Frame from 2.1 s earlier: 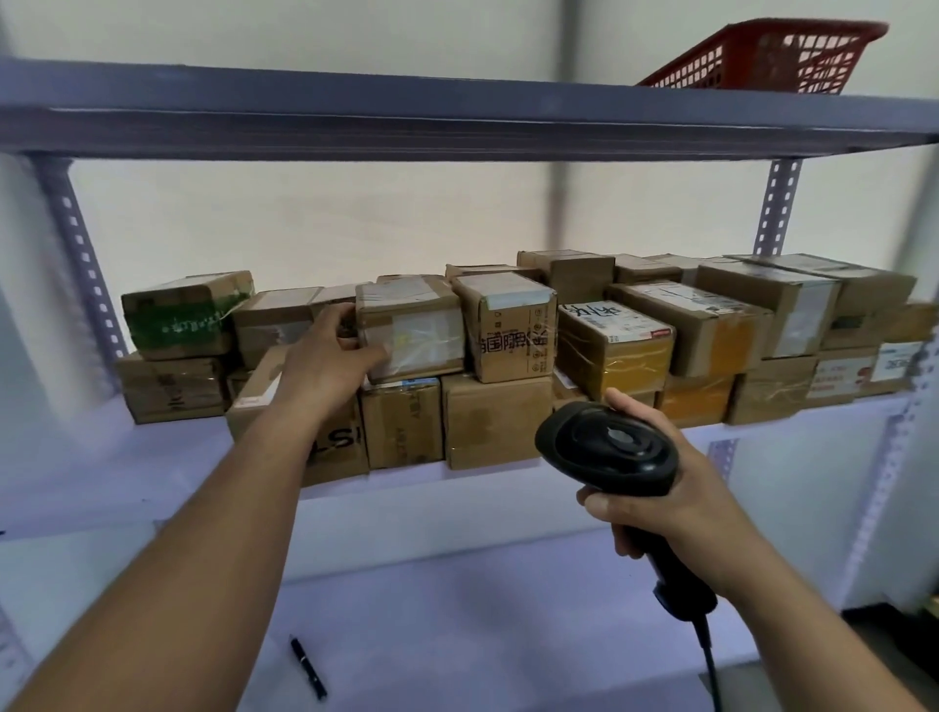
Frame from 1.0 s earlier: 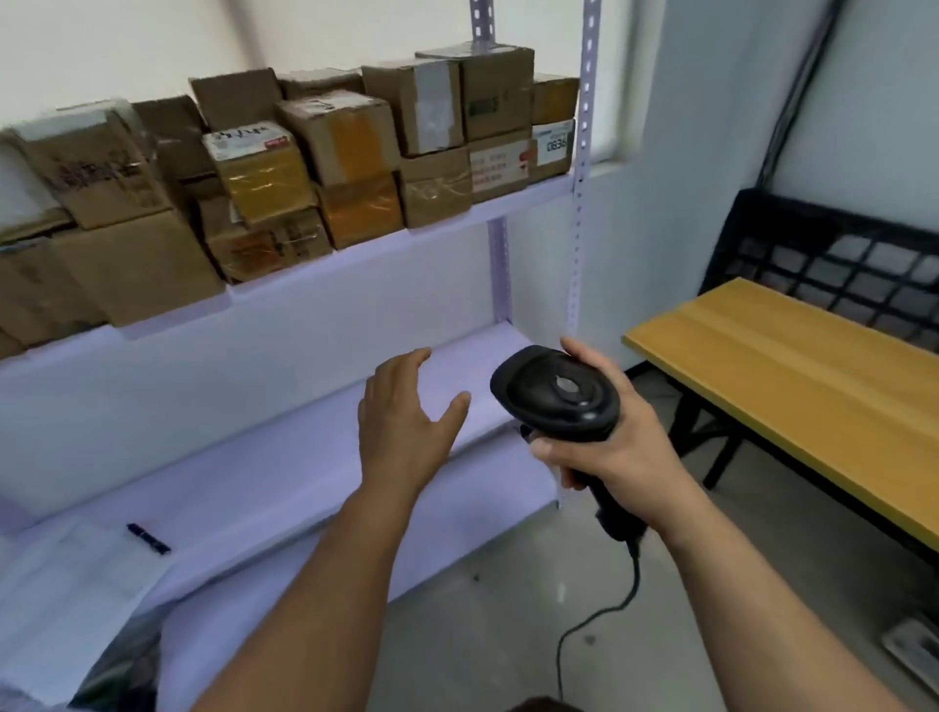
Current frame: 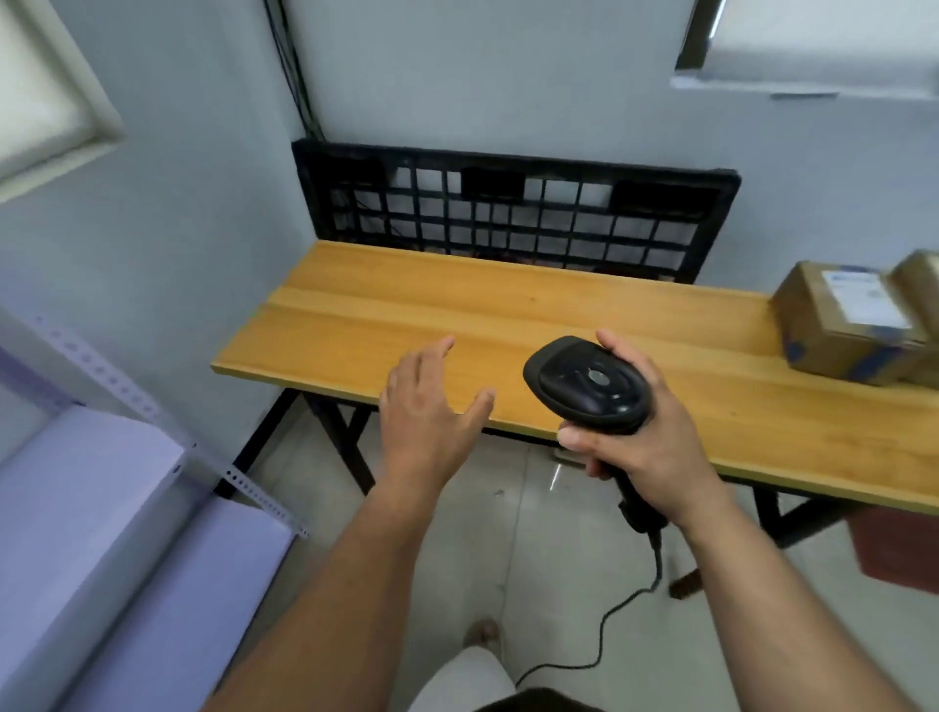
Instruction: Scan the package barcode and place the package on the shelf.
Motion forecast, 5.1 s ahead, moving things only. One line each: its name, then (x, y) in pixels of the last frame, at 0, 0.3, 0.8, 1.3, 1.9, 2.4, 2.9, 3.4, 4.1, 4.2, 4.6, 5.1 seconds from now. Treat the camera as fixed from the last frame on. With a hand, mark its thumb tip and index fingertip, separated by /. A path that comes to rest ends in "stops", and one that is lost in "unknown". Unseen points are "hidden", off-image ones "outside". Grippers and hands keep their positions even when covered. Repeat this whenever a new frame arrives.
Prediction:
black barcode scanner: (599, 407) (682, 336) (876, 331) outside outside outside outside outside outside outside outside outside
cardboard box with blue tape: (845, 323) (845, 323) (845, 323) (845, 323) (833, 309) (819, 321) (828, 317) (788, 306) (682, 274) (657, 286) (595, 318) (536, 338)
left hand: (486, 387)/(446, 338) (568, 315)/(537, 271) (736, 298)/(710, 258) outside/(914, 245) (841, 302)/(804, 273) (829, 326)/(772, 305) (842, 343)/(805, 306) (846, 348)/(752, 291) (722, 337)/(635, 261) (690, 350)/(607, 275) (637, 392)/(533, 309) (580, 419)/(464, 337)
right hand: (555, 445)/(594, 331) (632, 358)/(688, 269) (823, 343)/(895, 270) outside outside (916, 364)/outside (931, 379)/outside (935, 360)/outside outside outside outside outside/(864, 280)

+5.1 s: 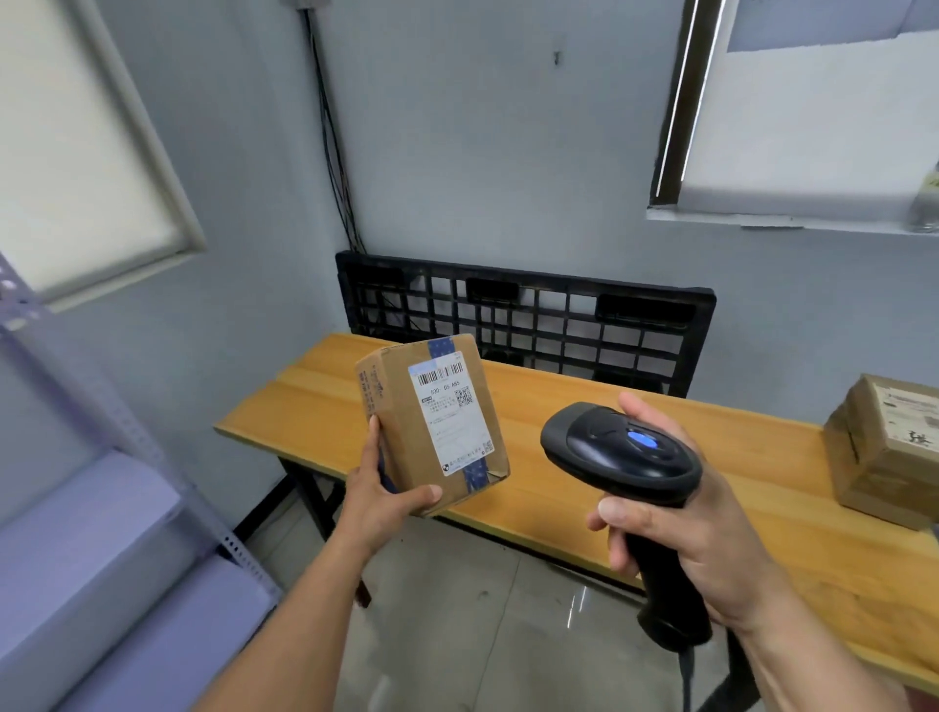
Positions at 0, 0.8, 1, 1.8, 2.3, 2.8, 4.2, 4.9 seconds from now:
black barcode scanner: (638, 490) (451, 523) (349, 600) hidden hidden hidden hidden hidden
cardboard box with blue tape: (434, 421) (236, 571) (88, 705) hidden hidden hidden hidden hidden
left hand: (443, 494)/(373, 413) (278, 682)/(129, 635) outside unknown
right hand: (602, 525)/(613, 393) (424, 589)/(408, 433) (307, 698)/(286, 496) unknown

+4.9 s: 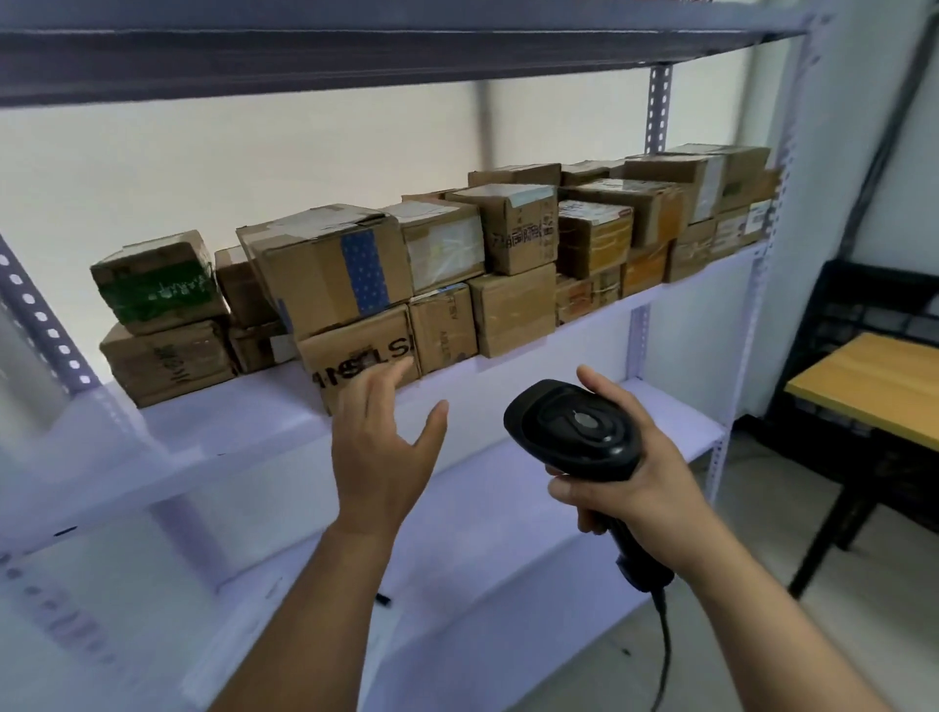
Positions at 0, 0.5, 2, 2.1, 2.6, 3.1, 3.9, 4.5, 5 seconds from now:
black barcode scanner: (588, 458) (795, 471) outside outside outside hidden hidden hidden hidden
left hand: (437, 399)/(407, 363) (631, 440)/(590, 394) outside outside outside outside unknown
right hand: (553, 490)/(573, 371) (741, 502)/(775, 379) outside outside outside unknown

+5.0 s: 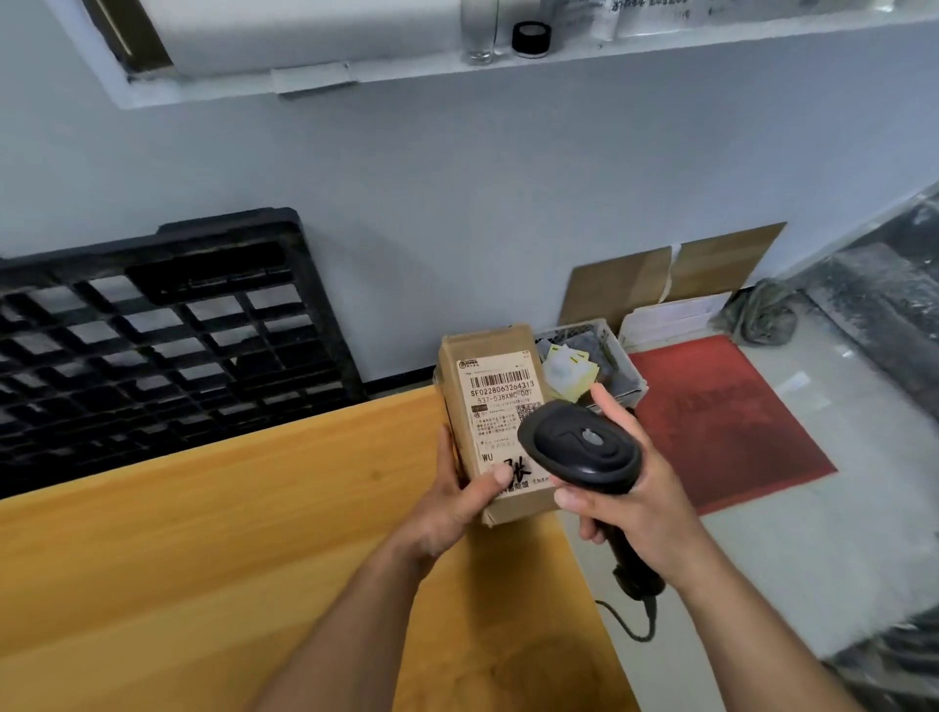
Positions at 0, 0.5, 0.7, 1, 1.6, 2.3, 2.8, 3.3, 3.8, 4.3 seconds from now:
black barcode scanner: (591, 471) (654, 481) (761, 520) outside outside hidden hidden hidden hidden hidden
narrow cardboard box with handwritten label: (496, 423) (416, 388) (373, 370) (365, 364) (358, 405) outside hidden hidden hidden hidden
left hand: (517, 472)/(445, 419) (477, 470)/(349, 372) (446, 449)/(286, 356) (447, 456)/(255, 350) (454, 500)/(235, 398) outside unknown
right hand: (551, 504)/(589, 387) (617, 546)/(627, 337) (721, 638)/(701, 298) outside/(819, 313) unknown

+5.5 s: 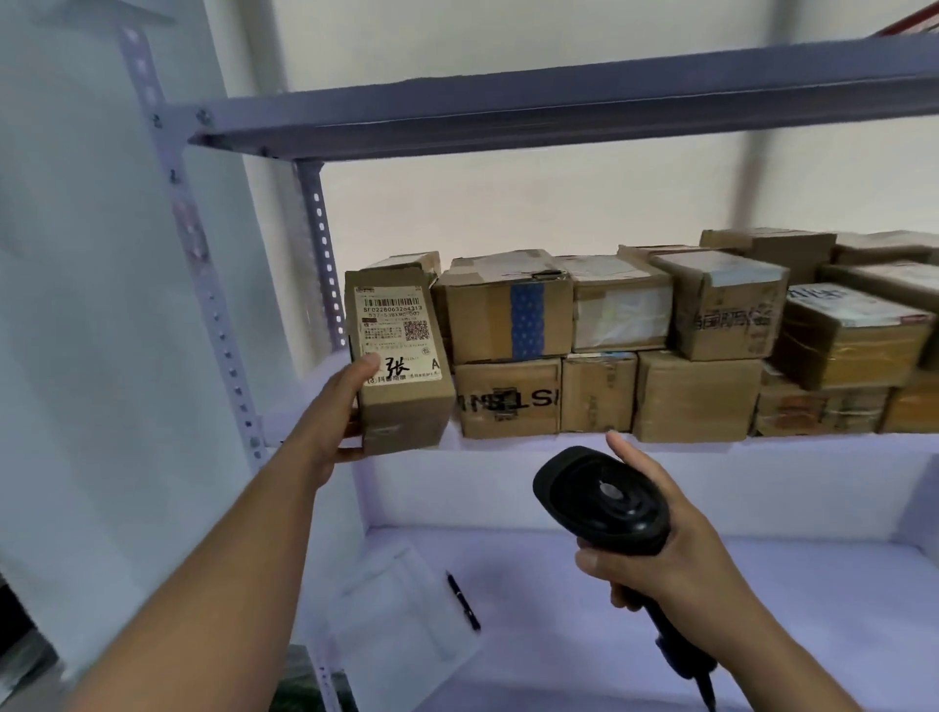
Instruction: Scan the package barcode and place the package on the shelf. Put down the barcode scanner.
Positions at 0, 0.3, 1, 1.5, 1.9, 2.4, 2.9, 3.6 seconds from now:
black barcode scanner: (616, 529) (613, 510) (684, 551) (862, 556) (888, 534) (795, 570) (750, 614) (697, 592)
narrow cardboard box with handwritten label: (399, 357) (415, 374) (418, 381) (418, 381) (418, 381) (418, 381) hidden hidden
left hand: (377, 359)/(386, 371) (369, 329)/(395, 348) (374, 368)/(354, 368) (590, 505)/(579, 479) (908, 623)/(853, 540) (830, 651)/(794, 585) (767, 675)/(741, 621) (707, 622)/(693, 588)
right hand: (579, 565)/(609, 438) (580, 544)/(604, 422) (637, 577)/(678, 449) (795, 569)/(851, 445) (871, 517)/(900, 445) (845, 637)/(821, 587) (786, 694)/(778, 643) (713, 624)/(699, 604)

